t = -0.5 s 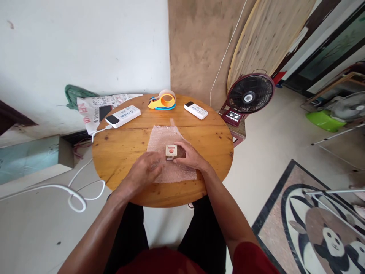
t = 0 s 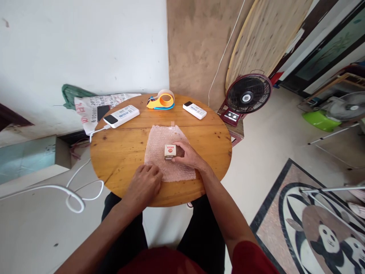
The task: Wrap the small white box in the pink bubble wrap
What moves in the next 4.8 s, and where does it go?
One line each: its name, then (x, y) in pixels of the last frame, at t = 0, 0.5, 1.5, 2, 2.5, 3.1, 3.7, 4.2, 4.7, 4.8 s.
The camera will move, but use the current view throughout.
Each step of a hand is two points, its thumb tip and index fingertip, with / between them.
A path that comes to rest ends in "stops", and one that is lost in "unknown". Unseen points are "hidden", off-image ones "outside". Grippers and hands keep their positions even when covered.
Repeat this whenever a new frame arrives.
pink bubble wrap sheet: (169, 155) (170, 146) (170, 143) (169, 146) (168, 145) (169, 146) (166, 146) (165, 146) (166, 145) (168, 145)
left hand: (157, 177)/(159, 181) (158, 155)/(159, 156) (172, 147)/(166, 150) (171, 147)/(166, 150) (171, 147)/(167, 146) (173, 148)/(170, 146) (153, 152)/(150, 150) (157, 154)/(153, 153) (164, 146)/(159, 149) (168, 146)/(163, 149)
right hand: (172, 161)/(171, 145) (185, 144)/(177, 137) (179, 148)/(181, 148) (179, 146)/(183, 148) (183, 145)/(183, 140) (180, 148)/(175, 148) (172, 153)/(169, 150) (172, 153)/(167, 149) (173, 155)/(164, 152) (172, 155)/(165, 149)

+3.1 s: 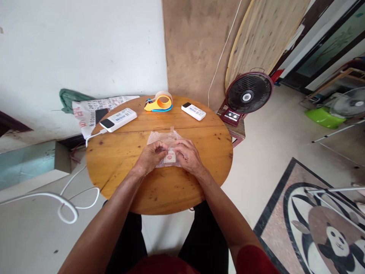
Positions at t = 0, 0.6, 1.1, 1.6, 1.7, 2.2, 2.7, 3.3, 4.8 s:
pink bubble wrap sheet: (167, 149) (164, 150) (163, 150) (165, 148) (166, 148) (172, 148) (176, 150) (176, 149) (171, 147)
left hand: (170, 152)/(168, 150) (151, 157)/(147, 155) (154, 158)/(150, 158) (161, 151)/(156, 154) (165, 151)/(160, 153) (167, 156)/(171, 155) (171, 157)/(172, 157) (175, 157)/(172, 154) (173, 155)/(172, 151)
right hand: (178, 152)/(173, 152) (170, 158)/(167, 154) (170, 158)/(164, 153) (171, 159)/(162, 156) (170, 159)/(162, 153) (172, 160)/(169, 145) (185, 155)/(184, 149) (185, 157)/(188, 149) (180, 154)/(173, 146)

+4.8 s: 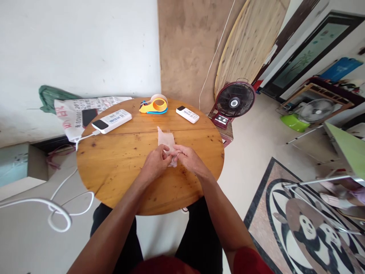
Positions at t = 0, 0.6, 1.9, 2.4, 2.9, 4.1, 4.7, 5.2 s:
pink bubble wrap sheet: (168, 148) (168, 148) (168, 148) (168, 148) (168, 146) (166, 157) stops
left hand: (171, 156)/(169, 152) (168, 157)/(168, 150) (169, 157)/(170, 150) (169, 156)/(172, 150) (169, 155)/(172, 149) (166, 159)/(168, 153) (166, 163)/(167, 155) (164, 167)/(167, 153)
right hand: (178, 154)/(170, 147) (168, 143)/(169, 138) (165, 136)/(168, 135) (164, 136)/(166, 136) (164, 131)/(168, 132) (171, 161)/(168, 162) (173, 165)/(168, 165) (175, 168)/(166, 167)

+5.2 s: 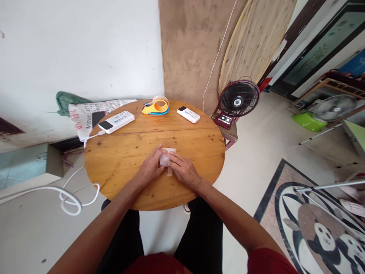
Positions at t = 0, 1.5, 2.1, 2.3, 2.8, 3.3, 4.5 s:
pink bubble wrap sheet: (167, 158) (165, 150) (166, 152) stops
left hand: (163, 165)/(166, 152) (168, 147)/(169, 145) (167, 147)/(169, 143) (167, 148)/(170, 142) (168, 149)/(169, 143) (166, 148)/(169, 143) (168, 151)/(170, 143)
right hand: (173, 166)/(164, 165) (166, 150)/(167, 139) (167, 151)/(168, 139) (166, 151)/(167, 139) (167, 151)/(168, 134) (167, 152)/(168, 135) (168, 146)/(167, 146)

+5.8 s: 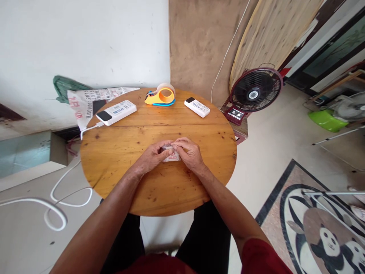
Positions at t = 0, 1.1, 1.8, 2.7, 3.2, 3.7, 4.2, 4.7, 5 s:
left hand: (175, 151)/(177, 144) (170, 145)/(172, 141) stops
right hand: (174, 146)/(170, 147) (174, 147)/(169, 145) (170, 152)/(170, 144) (171, 153)/(168, 147) (178, 146)/(172, 139) (176, 148)/(170, 144) (172, 151)/(169, 145) (174, 150)/(172, 141) (175, 149)/(171, 140)

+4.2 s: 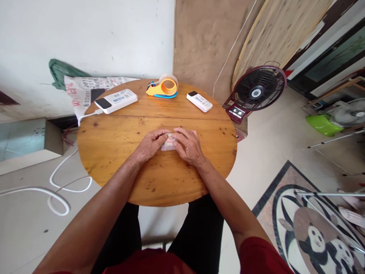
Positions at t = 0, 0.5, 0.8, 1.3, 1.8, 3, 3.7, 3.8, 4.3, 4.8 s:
left hand: (171, 136)/(175, 134) (170, 136)/(174, 134) (170, 136)/(175, 134) (171, 136)/(175, 134) (171, 137)/(173, 134) (174, 140)/(176, 137) (172, 137)/(174, 134) (171, 136)/(173, 133) (164, 133)/(164, 130) (166, 135)/(165, 135)
right hand: (174, 142)/(171, 136) (176, 141)/(174, 132) (177, 140)/(173, 132) (175, 141)/(170, 136) (181, 137)/(178, 131) (176, 139)/(174, 140) (186, 135)/(185, 133) (186, 134)/(185, 132) (187, 134)/(184, 131) (186, 130)/(183, 129)

